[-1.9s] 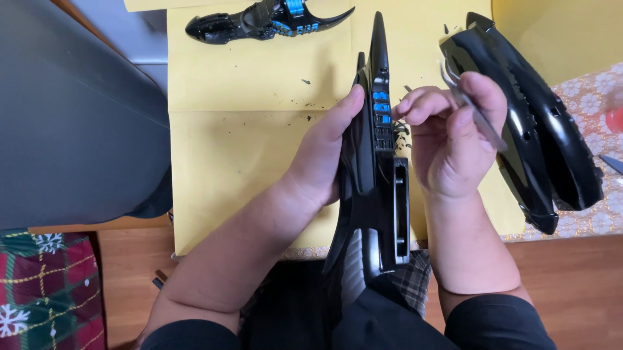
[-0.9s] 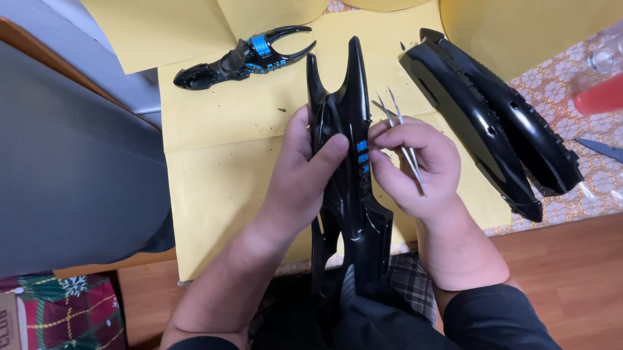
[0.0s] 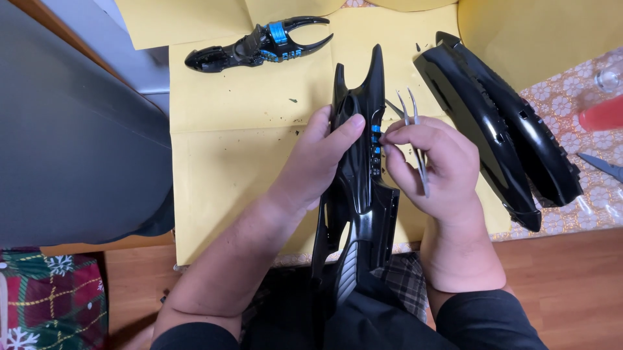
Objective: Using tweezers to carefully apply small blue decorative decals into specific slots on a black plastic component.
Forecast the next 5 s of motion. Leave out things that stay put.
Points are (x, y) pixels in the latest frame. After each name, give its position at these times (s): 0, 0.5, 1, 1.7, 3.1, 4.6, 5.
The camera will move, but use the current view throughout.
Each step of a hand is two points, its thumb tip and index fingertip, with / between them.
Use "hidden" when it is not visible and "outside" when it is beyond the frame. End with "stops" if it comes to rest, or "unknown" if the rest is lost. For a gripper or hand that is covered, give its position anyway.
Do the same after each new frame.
large black forked plastic model body: (358, 185) (356, 190) (356, 189) (353, 190) (355, 173) stops
curved silver tweezers: (417, 144) (411, 136) (412, 129) (417, 127) (416, 147) (406, 168) (403, 167)
left hand: (371, 116)/(351, 107) (367, 115)/(356, 117) (368, 114)/(364, 121) (364, 117)/(369, 129) (336, 102)/(367, 119) (338, 105)/(374, 125) (336, 104)/(365, 128)
right hand: (385, 141)/(388, 136) (381, 137)/(387, 131) (385, 137)/(390, 130) (385, 141)/(397, 122) (402, 141)/(399, 137) (388, 145)/(383, 154) (383, 154)/(380, 155)

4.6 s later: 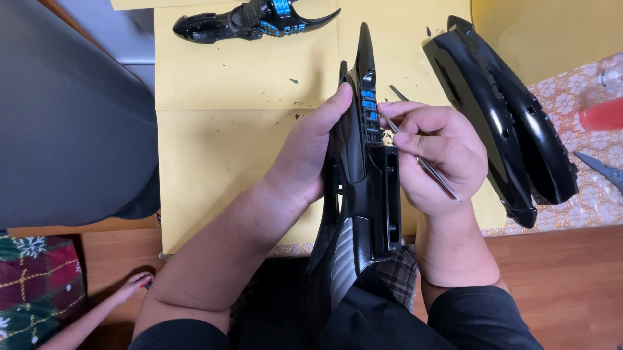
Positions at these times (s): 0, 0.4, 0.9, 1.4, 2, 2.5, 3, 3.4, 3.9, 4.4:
large black forked plastic model body: (358, 163) (358, 164) (358, 161) (357, 163) (356, 164) (356, 164) (353, 173) (354, 176) (366, 168) (370, 167)
curved silver tweezers: (421, 160) (419, 160) (411, 164) (416, 159) (414, 161) (427, 156) (471, 130) (470, 126) (448, 144) (451, 146)
left hand: (349, 86)/(386, 111) (347, 85)/(377, 115) (346, 86)/(369, 120) (348, 86)/(369, 121) (348, 86)/(371, 117) (352, 85)/(381, 110) (352, 86)/(359, 115) (355, 100)/(355, 80) (361, 95)/(359, 91) (369, 94)/(351, 80)
right hand: (402, 135)/(398, 144) (397, 144)/(394, 145) (386, 145)/(397, 150) (393, 143)/(394, 145) (390, 146)/(393, 146) (407, 128)/(410, 137) (446, 123)/(446, 108) (449, 129)/(449, 110) (419, 139)/(433, 128) (418, 139)/(434, 129)

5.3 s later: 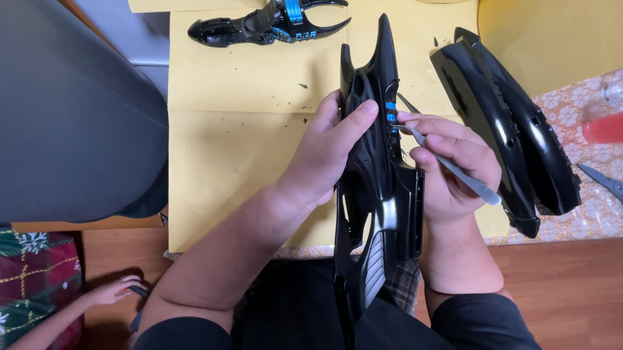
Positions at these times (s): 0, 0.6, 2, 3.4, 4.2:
curved silver tweezers: (449, 162) (447, 152) (472, 148) (476, 169) (475, 173)
left hand: (378, 103)/(358, 91) (372, 101)/(372, 95) (382, 118)/(381, 98) (390, 124)/(383, 98) (393, 128)/(388, 99)
right hand: (412, 154)/(425, 143) (422, 140)/(433, 136) (438, 153)/(446, 139) (438, 174)/(444, 156) (437, 178)/(442, 161)

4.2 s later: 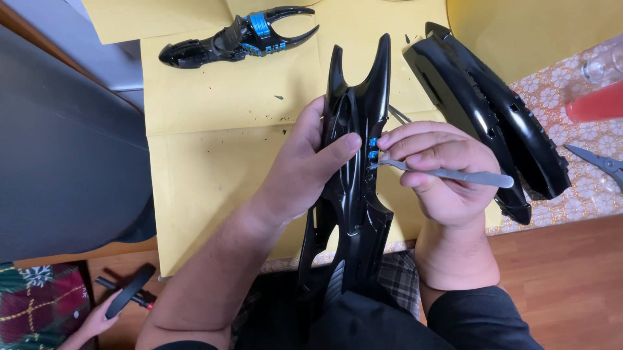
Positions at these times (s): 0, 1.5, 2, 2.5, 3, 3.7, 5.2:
large black forked plastic model body: (350, 187) (352, 189) (353, 187) (354, 184) (334, 151) (332, 136) (326, 147)
curved silver tweezers: (443, 173) (430, 189) (425, 177) (426, 171) (413, 129) (395, 162) (440, 139)
left hand: (358, 136)/(356, 105) (339, 138)/(343, 96) (344, 138)/(342, 96) (348, 134)/(337, 88) (345, 130)/(305, 74) (349, 136)/(287, 72) (318, 108)/(297, 62)
right hand: (406, 182)/(411, 163) (404, 190)/(413, 173) (404, 180)/(415, 163) (409, 175)/(415, 159) (420, 134)/(410, 133) (372, 153)/(376, 175) (410, 123)/(414, 120)

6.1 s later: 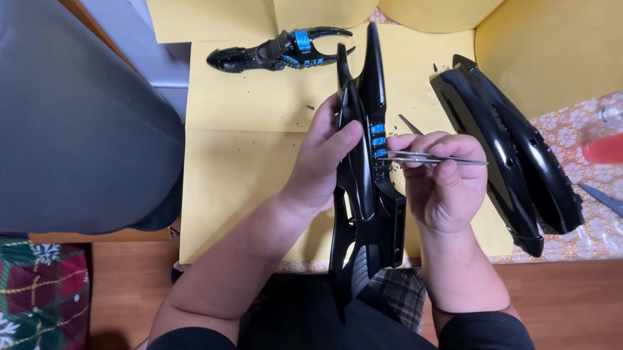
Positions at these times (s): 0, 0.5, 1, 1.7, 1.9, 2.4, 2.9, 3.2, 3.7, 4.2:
curved silver tweezers: (432, 158) (444, 160) (445, 156) (438, 156) (439, 160) (437, 171) (438, 174) (440, 175) (439, 185) (438, 184)
left hand: (362, 126)/(358, 95) (369, 133)/(358, 94) (375, 138)/(365, 99) (362, 127)/(369, 102) (362, 129)/(372, 105) (368, 130)/(368, 103) stops
right hand: (449, 165)/(437, 151) (455, 161)/(446, 153) (446, 153)/(435, 153) (452, 160)/(439, 150) (447, 165)/(435, 154) (442, 176)/(433, 165) (441, 182)/(432, 171) (442, 183)/(431, 172) (437, 197)/(428, 180) (436, 194)/(428, 181)

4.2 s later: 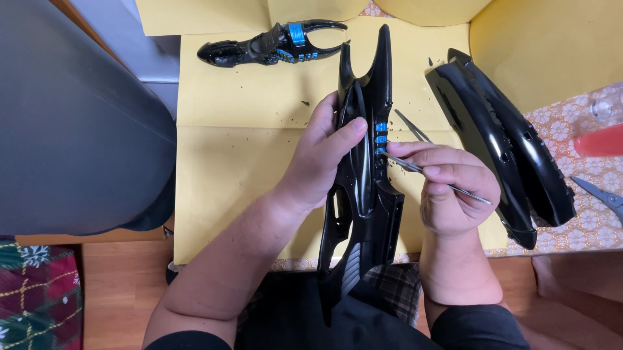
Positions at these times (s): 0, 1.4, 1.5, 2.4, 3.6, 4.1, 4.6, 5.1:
right hand: (435, 189)/(426, 175) (436, 194)/(426, 177) (433, 194)/(423, 179) (431, 189)/(422, 174) (435, 191)/(424, 178) (436, 190)/(424, 178) (433, 194)/(422, 180) (430, 200)/(419, 185)

